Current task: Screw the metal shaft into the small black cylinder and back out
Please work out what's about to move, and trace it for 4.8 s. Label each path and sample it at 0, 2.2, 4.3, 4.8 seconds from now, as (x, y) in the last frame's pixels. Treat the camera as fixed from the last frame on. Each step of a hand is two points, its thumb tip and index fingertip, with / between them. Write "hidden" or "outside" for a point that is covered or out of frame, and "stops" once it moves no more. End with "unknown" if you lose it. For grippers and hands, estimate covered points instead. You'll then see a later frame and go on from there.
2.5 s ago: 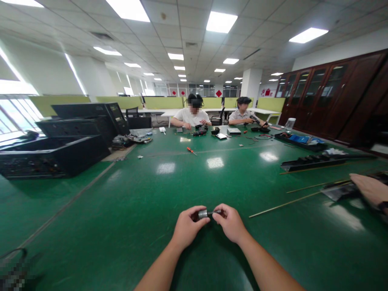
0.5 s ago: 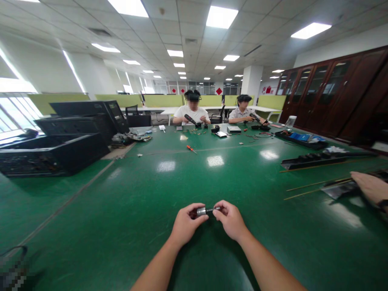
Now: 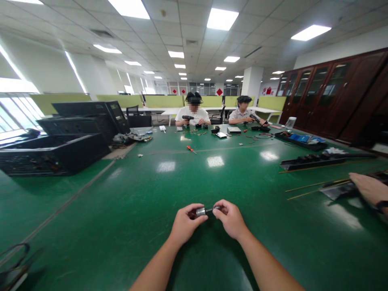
left hand: (207, 218)/(205, 208) (159, 258)/(158, 235) unknown
right hand: (214, 211)/(214, 210) (206, 235)/(200, 237) (202, 237)/(196, 235) (202, 238)/(196, 236)

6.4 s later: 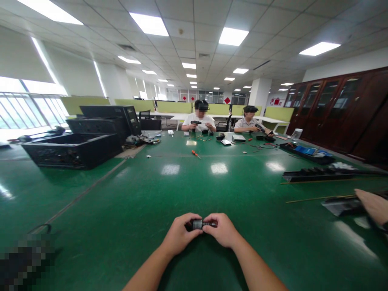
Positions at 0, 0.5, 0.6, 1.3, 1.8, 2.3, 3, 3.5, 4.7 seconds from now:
right hand: (203, 228)/(201, 224) (204, 227)/(202, 224) (204, 227)/(202, 224) (205, 225)/(204, 223) (205, 225)/(203, 225) (205, 224)/(203, 224) (206, 223)/(205, 222) (207, 222)/(206, 221) (209, 219)/(208, 219)

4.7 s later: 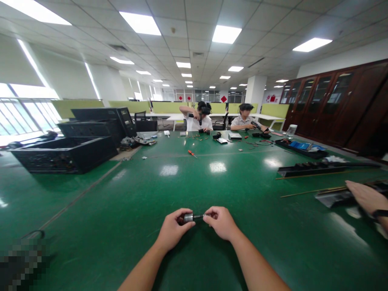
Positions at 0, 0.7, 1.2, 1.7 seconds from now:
small black and silver cylinder with metal shaft: (190, 217) (159, 208) (73, 251) hidden
left hand: (194, 223)/(193, 213) (165, 209)/(160, 201) (78, 259)/(75, 254) (119, 250)/(114, 231)
right hand: (205, 218)/(204, 218) (207, 211)/(208, 217) (206, 216)/(206, 217) (199, 219)/(198, 231)

